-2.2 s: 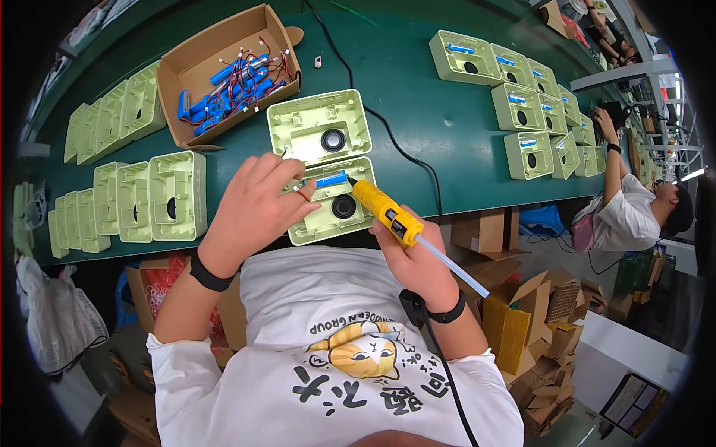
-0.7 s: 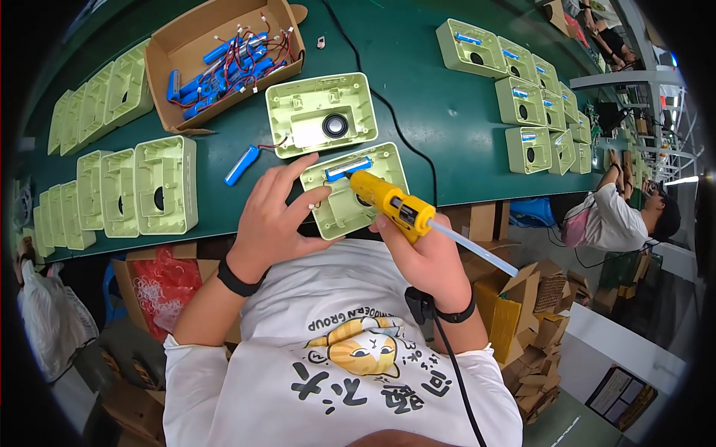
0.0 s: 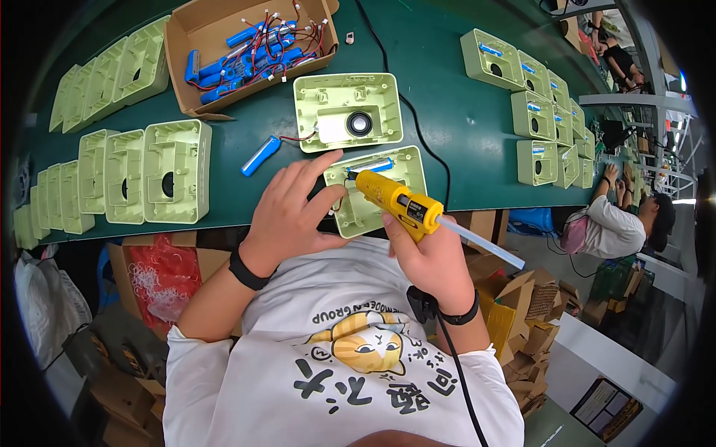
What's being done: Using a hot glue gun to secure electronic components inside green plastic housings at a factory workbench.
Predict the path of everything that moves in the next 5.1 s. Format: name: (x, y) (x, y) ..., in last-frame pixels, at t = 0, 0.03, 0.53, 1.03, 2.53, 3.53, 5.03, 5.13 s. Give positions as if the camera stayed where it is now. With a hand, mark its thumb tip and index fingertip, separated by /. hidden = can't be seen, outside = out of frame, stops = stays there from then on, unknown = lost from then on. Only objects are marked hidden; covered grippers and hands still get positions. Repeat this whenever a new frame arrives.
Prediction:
yellow hot glue gun: (399, 202) (399, 203) (400, 203) (397, 206) (499, 220) (375, 155) (415, 180) (416, 178)
green plastic housing: (377, 191) (377, 191) (376, 191) (373, 191) (511, 109) stops
green plastic housing: (348, 112) (348, 112) (348, 112) (348, 112) (346, 113) (350, 171) stops
blue battery with wires: (370, 168) (370, 168) (369, 167) (369, 168) (512, 99) stops
blue battery with wires: (261, 155) (261, 155) (261, 155) (261, 155) (261, 155) (261, 156) (349, 155) (349, 154)
left hand: (342, 229)/(338, 195) (342, 229)/(338, 194) (341, 231)/(339, 194) (342, 229)/(339, 184) (327, 171)/(336, 142) (262, 164)/(263, 136) (335, 163)/(330, 153) (336, 163)/(331, 153)
right hand: (384, 221)/(386, 211) (385, 221)/(387, 211) (386, 221)/(387, 209) (389, 226)/(388, 213) (494, 232)/(479, 230) (365, 180)/(369, 189) (401, 193)/(398, 187) (403, 191)/(398, 187)

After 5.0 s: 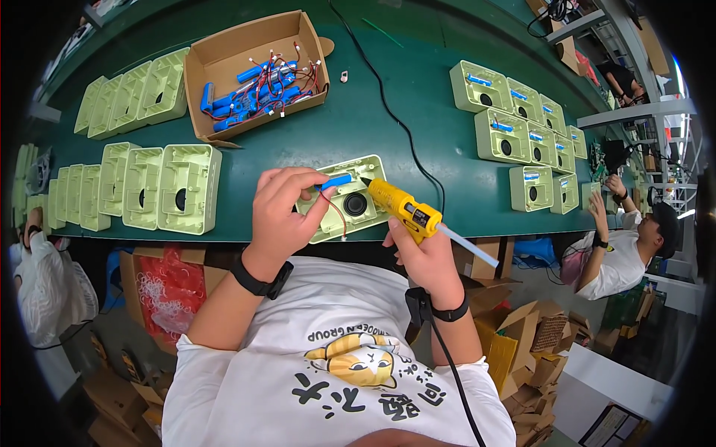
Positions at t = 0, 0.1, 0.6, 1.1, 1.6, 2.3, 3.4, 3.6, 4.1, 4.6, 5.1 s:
yellow hot glue gun: (404, 208) (405, 206) (404, 199) (402, 208) (401, 209) (400, 234) (389, 232) (399, 231) (390, 234) (386, 234) (461, 270)
green plastic housing: (343, 199) (343, 199) (343, 199) (342, 199) (341, 199) (339, 220) (371, 219) (370, 220) (370, 220) (369, 217) (491, 195)
blue battery with wires: (335, 182) (335, 181) (343, 178) (344, 178) (340, 180) (339, 198) (367, 196) (367, 197) (366, 197) (368, 197) (492, 181)
left hand: (329, 191)/(323, 182) (330, 190)/(324, 181) (332, 190)/(324, 184) (326, 200)/(325, 184) (322, 244)/(330, 189) (316, 255)/(326, 210) (335, 251)/(333, 218) (334, 253)/(333, 218) (335, 252)/(334, 219) (336, 248)/(329, 210) (460, 218)/(463, 188)
right hand: (390, 220)/(388, 215) (391, 218)/(388, 215) (391, 213)/(389, 207) (387, 218)/(383, 207) (385, 218)/(385, 210) (386, 245)/(386, 236) (377, 245)/(384, 241) (383, 245)/(389, 240) (375, 247)/(384, 241) (383, 248)/(388, 238) (443, 279)/(442, 258)

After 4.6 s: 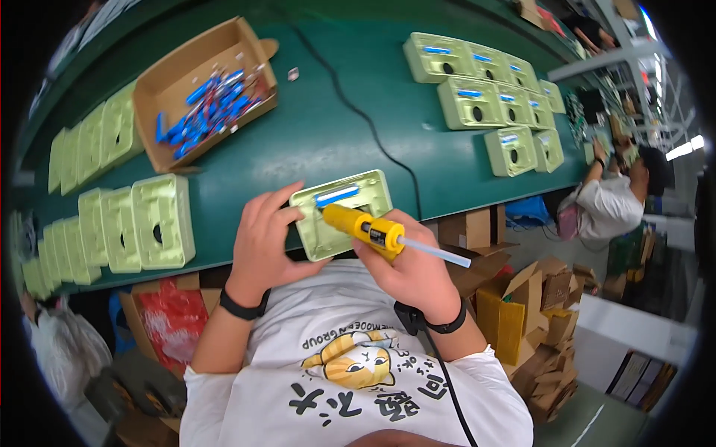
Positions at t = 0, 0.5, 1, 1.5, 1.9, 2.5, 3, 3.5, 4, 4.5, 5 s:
yellow hot glue gun: (364, 228) (449, 251) (483, 231) (421, 158) (412, 161) (403, 159) (371, 154) (370, 149) (397, 187) (337, 213) (333, 211)
green plastic housing: (342, 215) (466, 166) (498, 154) stops
green plastic housing: (121, 229) (121, 229) (121, 229) (125, 230) (269, 259) (312, 220) stops
green plastic housing: (163, 221) (163, 221) (163, 221) (168, 217) (273, 182) (290, 151) stops
blue battery with wires: (337, 196) (464, 152) (497, 142) stops
blue battery with wires: hidden hidden hidden hidden hidden hidden (192, 74) (121, 44) (219, 206) (219, 209) (221, 202)
left hand: (318, 251)/(301, 215) (440, 195)/(438, 164) (356, 205)/(367, 177) (138, 235)/(146, 223) (251, 227)/(248, 222) (210, 81)/(196, 76) (205, 74)/(199, 70) (136, 45)/(132, 44) (232, 209)/(215, 199) (236, 201)/(223, 187) (238, 196)/(229, 179)
right hand: (363, 243)/(367, 232) (432, 263)/(427, 242) (470, 235)/(455, 230) (409, 167)/(397, 164) (402, 171)/(390, 166) (397, 172)/(384, 167) (363, 163)/(356, 154) (362, 163)/(353, 150) (382, 199)/(371, 186) (333, 235)/(331, 220) (335, 232)/(337, 222)

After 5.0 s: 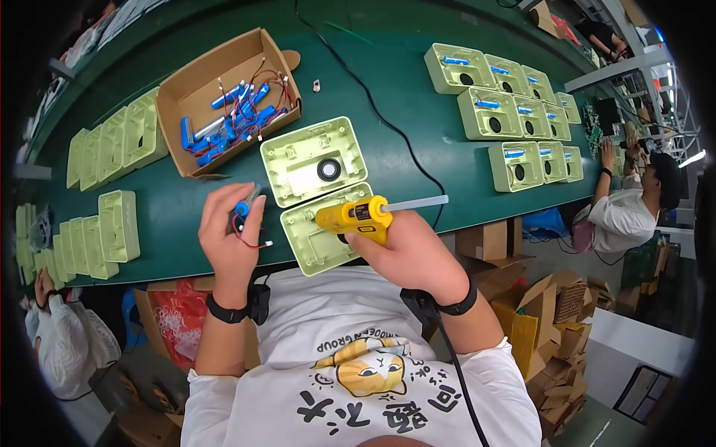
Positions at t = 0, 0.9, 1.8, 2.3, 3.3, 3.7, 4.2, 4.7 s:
yellow hot glue gun: (356, 218) (390, 234) (401, 237) (397, 239) (389, 239) (395, 241) (410, 244) (376, 240)
green plastic housing: (329, 230) (329, 230) (329, 230) (329, 230) (334, 229) (336, 230) (351, 232) (354, 233)
blue battery with wires: (245, 205) (322, 204) (336, 207) (340, 208) (335, 209) (333, 207) (345, 209) (344, 209)
left hand: (262, 199)/(254, 183) (324, 224)/(316, 214) (333, 220)/(320, 213) (321, 227)/(314, 217) (319, 272)/(318, 224) (321, 266)/(315, 221) (335, 267)/(329, 223) (336, 266)/(317, 231)
right hand: (357, 239)/(359, 229) (383, 248)/(388, 247) (390, 250)/(395, 247) (387, 252)/(394, 249) (382, 251)/(387, 249) (380, 252)/(385, 248) (396, 260)/(396, 257) (365, 261)/(367, 255)

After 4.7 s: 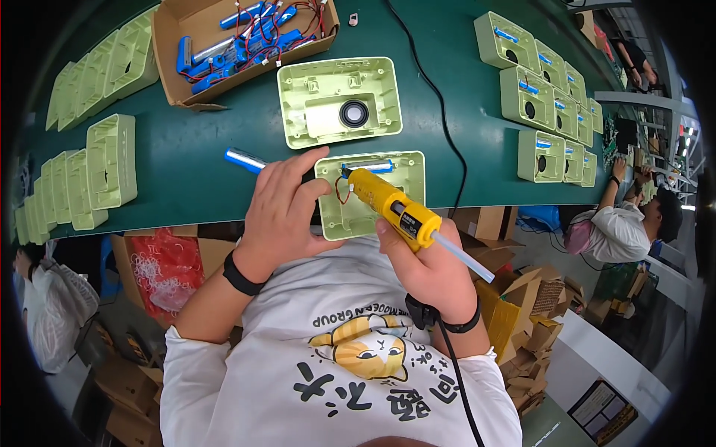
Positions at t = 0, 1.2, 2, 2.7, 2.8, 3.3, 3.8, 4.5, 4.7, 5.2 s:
yellow hot glue gun: (395, 208) (409, 207) (434, 204) (472, 230) (500, 241) (513, 250) (487, 195) (466, 195) (424, 184) (396, 157)
green plastic housing: (370, 196) (376, 195) (372, 194) (375, 194) (410, 179) (516, 145) (529, 149) stops
blue battery with wires: (368, 168) (371, 166) (367, 168) (376, 170) (413, 155) (515, 132) (530, 137) stops
blue battery with wires: (245, 161) (245, 161) (245, 161) (245, 161) (245, 161) (245, 161) (250, 165) (264, 175) (240, 145) (244, 165)
left hand: (338, 227)/(325, 187) (344, 228)/(330, 185) (342, 227)/(326, 188) (347, 230)/(332, 190) (377, 217)/(366, 173) (481, 170)/(497, 143) (234, 169)/(243, 148) (267, 193)/(267, 168) (239, 165)/(239, 146) (249, 177)/(240, 150)
right hand: (379, 230)/(381, 222) (387, 227)/(391, 223) (417, 225)/(415, 218) (458, 247)/(442, 230) (493, 264)/(471, 255) (509, 267)/(487, 264) (485, 212)/(466, 211) (445, 207)/(436, 191) (419, 204)/(410, 186) (385, 176)/(381, 166)

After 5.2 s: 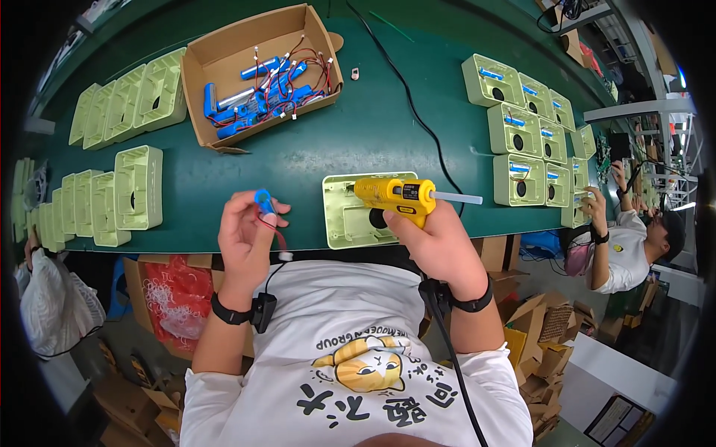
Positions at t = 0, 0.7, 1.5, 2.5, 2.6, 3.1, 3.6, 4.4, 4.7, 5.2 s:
yellow hot glue gun: (396, 197) (427, 223) (427, 232) (427, 234) (426, 233) (421, 233) (422, 237) (426, 239) (426, 243) (390, 244)
green plastic housing: (370, 209) (370, 209) (370, 209) (370, 209) (370, 209) (371, 212) (365, 221) (362, 224) (366, 225) (371, 229)
blue battery with wires: (264, 202) (318, 187) (365, 198) (377, 192) (375, 191) (376, 190) (364, 201) stops
left hand: (268, 213)/(260, 189) (322, 202)/(308, 163) (367, 208)/(364, 195) (365, 205)/(359, 195) (363, 203)/(355, 194) (350, 209)/(359, 188) (342, 268)/(360, 209) (340, 266)/(349, 216) (342, 264)/(345, 217) (351, 268)/(328, 221)
right hand: (387, 214)/(383, 204) (414, 237)/(415, 231) (415, 243)/(418, 242) (413, 247)/(415, 237) (412, 246)/(415, 237) (408, 244)/(415, 246) (405, 243)/(407, 239) (410, 251)/(415, 246) (413, 257)/(416, 253) (380, 262)/(387, 256)

